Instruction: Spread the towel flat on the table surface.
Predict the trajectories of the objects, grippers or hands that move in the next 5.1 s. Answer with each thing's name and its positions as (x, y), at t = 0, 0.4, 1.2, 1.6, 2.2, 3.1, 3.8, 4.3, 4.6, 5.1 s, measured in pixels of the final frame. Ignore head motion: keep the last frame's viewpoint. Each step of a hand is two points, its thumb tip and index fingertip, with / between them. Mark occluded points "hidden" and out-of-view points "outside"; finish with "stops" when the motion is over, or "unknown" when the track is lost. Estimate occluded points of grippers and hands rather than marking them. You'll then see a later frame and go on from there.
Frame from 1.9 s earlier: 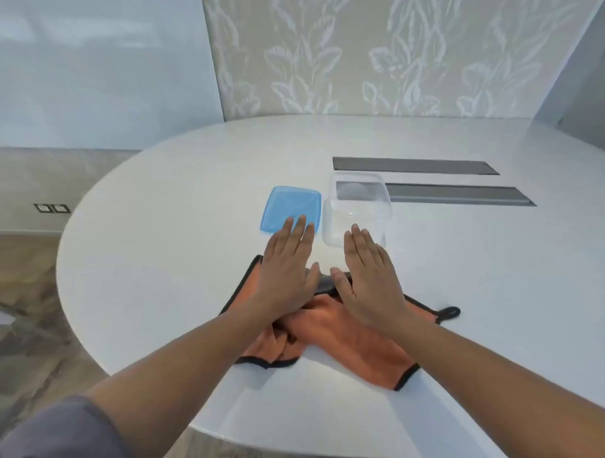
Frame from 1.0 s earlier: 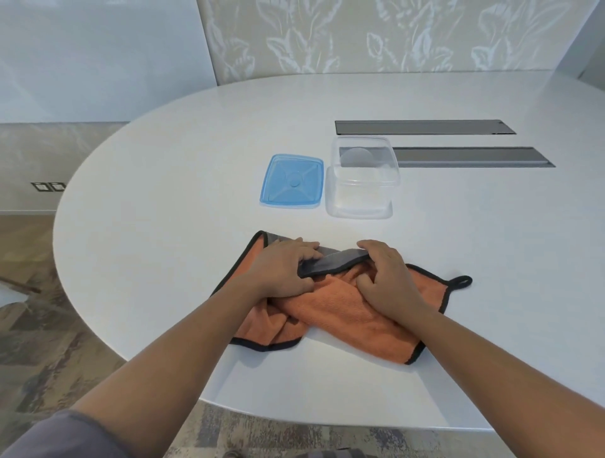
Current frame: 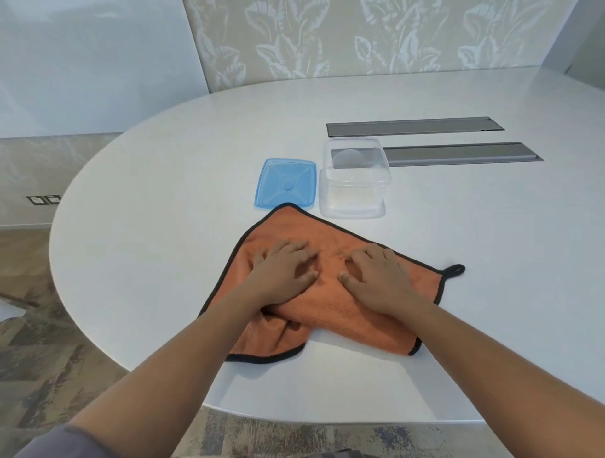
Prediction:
orange and grey towel with black trim: (323, 283) (315, 283) (310, 284) (310, 283) (314, 288) (313, 292) (317, 293) (320, 300) stops
left hand: (317, 272)/(317, 251) (322, 264)/(306, 239) (316, 251)/(290, 242) (316, 251)/(290, 241) (315, 253)/(290, 242) (357, 276)/(332, 264) (367, 322)/(372, 317) (401, 393)/(400, 340) (386, 324)/(389, 302) (389, 338)/(384, 283)
right hand: (340, 272)/(345, 261) (351, 265)/(359, 263) (357, 270)/(385, 221) (372, 278)/(372, 215) (383, 268)/(380, 229) (393, 270)/(378, 234) (395, 279)/(377, 236) (393, 273)/(376, 236) (397, 266)/(378, 240) (399, 252)/(392, 245)

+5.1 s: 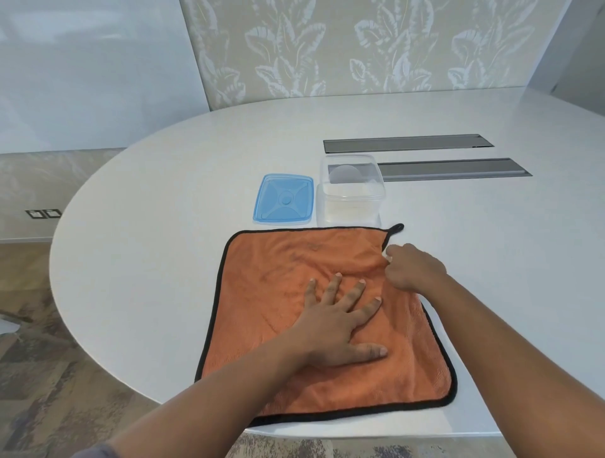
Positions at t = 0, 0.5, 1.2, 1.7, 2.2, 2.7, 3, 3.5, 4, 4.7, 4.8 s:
orange and grey towel with black trim: (318, 314) (318, 314) (319, 313) (319, 313) (319, 313) (325, 315) (331, 315) (331, 312) (332, 313) stops
left hand: (385, 349)/(379, 295) (384, 354)/(381, 297) (384, 355)/(381, 297) (384, 355)/(381, 297) (385, 360)/(383, 301) (330, 268)/(326, 246) (316, 277)/(301, 244) (319, 261)/(307, 236) (326, 264)/(309, 237) (305, 254)/(290, 234) (299, 251)/(286, 235)
right hand: (394, 265)/(388, 258) (384, 254)/(373, 241) (383, 244)/(378, 243) (403, 253)/(393, 241) (374, 257)/(390, 240) (356, 263)/(367, 241) (367, 264)/(380, 240) (366, 253)/(370, 230) (348, 265)/(360, 239) (358, 256)/(369, 235) (363, 252)/(375, 234)

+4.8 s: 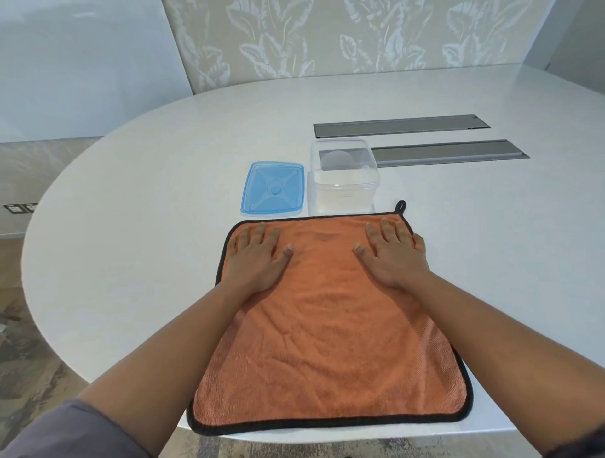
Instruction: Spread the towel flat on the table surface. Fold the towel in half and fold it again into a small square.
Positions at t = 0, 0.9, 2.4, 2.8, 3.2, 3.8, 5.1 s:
orange and grey towel with black trim: (326, 312) (329, 308) (325, 273) (325, 275) (324, 270) (327, 278) (327, 282)
left hand: (290, 245)/(276, 227) (239, 233)/(247, 228) (250, 241)/(218, 234) (255, 237)/(249, 246) (252, 239)/(252, 238) (245, 263)/(247, 248) (242, 270)/(234, 267)
right hand: (358, 244)/(370, 224) (392, 232)/(391, 228) (395, 232)/(399, 233) (385, 244)/(386, 248) (408, 226)/(397, 233) (410, 242)/(402, 246) (402, 254)/(404, 263)

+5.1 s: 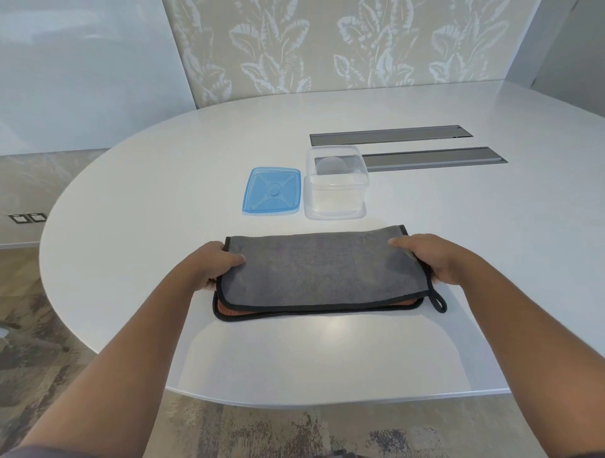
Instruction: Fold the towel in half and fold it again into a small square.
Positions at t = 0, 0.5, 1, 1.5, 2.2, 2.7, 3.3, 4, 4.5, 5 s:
left hand: (243, 260)/(237, 258) (230, 270)/(219, 253) (296, 270)/(283, 244) (307, 258)/(300, 240) (292, 259)/(272, 231) (285, 243)/(269, 223) (255, 252)/(250, 248) (249, 257)/(233, 255) (246, 266)/(236, 261) (239, 244)/(222, 224)
right hand: (388, 243)/(391, 253) (389, 282)/(407, 220) (346, 252)/(363, 227) (340, 249)/(348, 225) (352, 241)/(376, 224) (354, 232)/(376, 218) (312, 252)/(320, 235) (300, 241)/(307, 219) (306, 241)/(307, 224) (299, 233)/(300, 222)

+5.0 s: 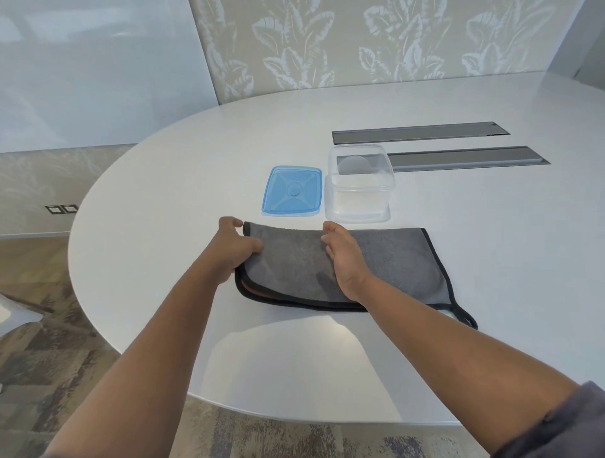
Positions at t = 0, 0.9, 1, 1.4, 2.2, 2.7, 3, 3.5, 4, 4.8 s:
orange and grey towel with black trim: (344, 267) (388, 262) (390, 263) (387, 267) (389, 269) (385, 271) (355, 267) (332, 266) stops
left hand: (258, 247)/(242, 225) (393, 300)/(382, 239) (381, 298)/(387, 247) (352, 299)/(375, 260) (353, 312)/(385, 268) (381, 273)/(375, 246) (349, 269)/(345, 242) (309, 236)/(303, 216) (311, 219)/(305, 228) (327, 257)/(322, 236)
right hand: (320, 238)/(321, 225) (408, 235)/(401, 231) (411, 237)/(403, 233) (424, 249)/(415, 246) (420, 247)/(422, 218) (399, 249)/(410, 233) (369, 246)/(381, 230) (346, 246)/(358, 231) stops

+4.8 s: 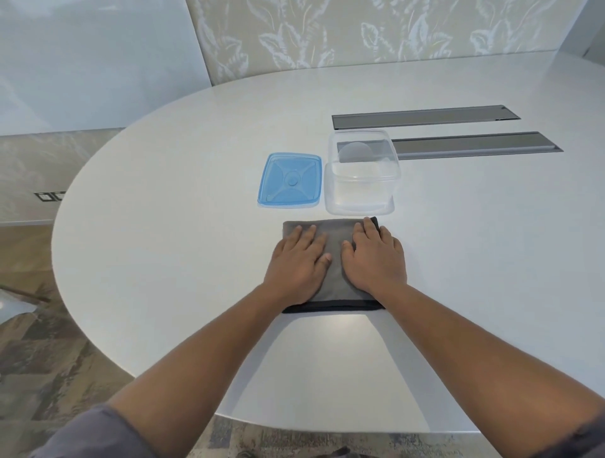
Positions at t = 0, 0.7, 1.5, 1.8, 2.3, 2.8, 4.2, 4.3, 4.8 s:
orange and grey towel with black trim: (335, 264) (333, 264) (341, 260) (340, 260) (340, 259) (344, 262) (366, 259) stops
left hand: (327, 253)/(322, 230) (292, 244)/(281, 225) (323, 264)/(302, 237) (321, 264)/(308, 232) (326, 265)/(312, 230) (329, 263)/(320, 226) (375, 261)/(358, 223) (380, 265)/(366, 227) (386, 275)/(371, 233)
right hand: (347, 242)/(360, 224) (344, 228)/(357, 209) (326, 233)/(315, 223) (324, 239)/(337, 213) (324, 209)/(311, 215) (329, 228)/(323, 230) (367, 241)/(373, 224) (373, 241)/(385, 229) (380, 241)/(385, 233)

